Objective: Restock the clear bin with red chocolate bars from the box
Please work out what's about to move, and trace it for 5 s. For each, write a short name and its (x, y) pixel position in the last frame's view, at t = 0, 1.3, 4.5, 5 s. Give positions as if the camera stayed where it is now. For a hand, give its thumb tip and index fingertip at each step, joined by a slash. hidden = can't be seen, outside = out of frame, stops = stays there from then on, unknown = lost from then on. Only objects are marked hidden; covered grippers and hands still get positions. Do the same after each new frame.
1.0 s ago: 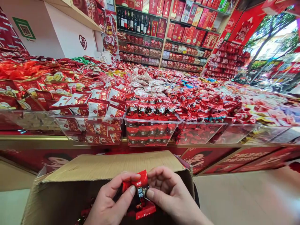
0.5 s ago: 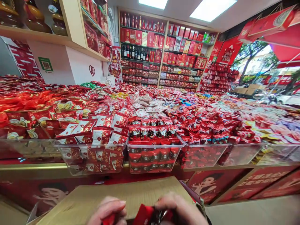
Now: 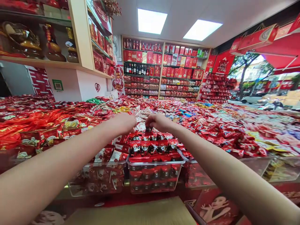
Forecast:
red chocolate bar packets: (148, 128) (141, 140) hidden hidden
left hand: (135, 131)/(131, 130) (138, 146)/(137, 145) unknown
right hand: (151, 125)/(146, 126) (146, 143)/(141, 142) (158, 132)/(156, 132) (161, 127)/(160, 126)

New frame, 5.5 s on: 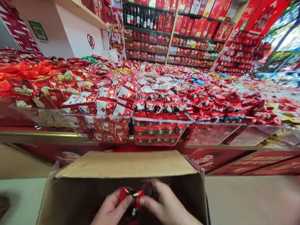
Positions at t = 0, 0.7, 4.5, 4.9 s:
red chocolate bar packets: (132, 200) (139, 198) (148, 149) (162, 137)
left hand: (133, 191)/(137, 192) (139, 191)/(139, 185) (157, 159)/(136, 125) (161, 150)/(154, 129)
right hand: (139, 199)/(138, 188) (151, 195)/(149, 196) (161, 129)/(155, 127) (169, 132)/(168, 133)

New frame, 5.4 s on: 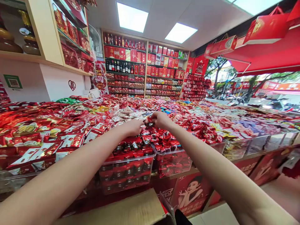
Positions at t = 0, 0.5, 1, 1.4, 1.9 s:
red chocolate bar packets: (149, 122) (142, 129) hidden hidden hidden
left hand: (145, 128)/(144, 128) (138, 132)/(135, 134) (135, 130)/(133, 129) (137, 134)/(135, 134) (133, 134)/(133, 134)
right hand: (153, 120)/(150, 120) (147, 131)/(143, 131) (148, 130)/(146, 131) (146, 132)/(146, 132) (150, 133)/(150, 135)

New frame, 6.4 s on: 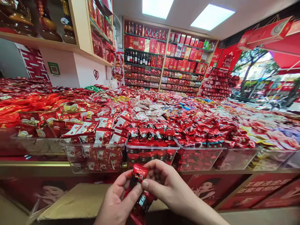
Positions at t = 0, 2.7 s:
red chocolate bar packets: (140, 187) (127, 169)
left hand: (141, 183)/(137, 169) (131, 176)/(129, 173)
right hand: (141, 188)/(141, 174) (127, 168)/(130, 173)

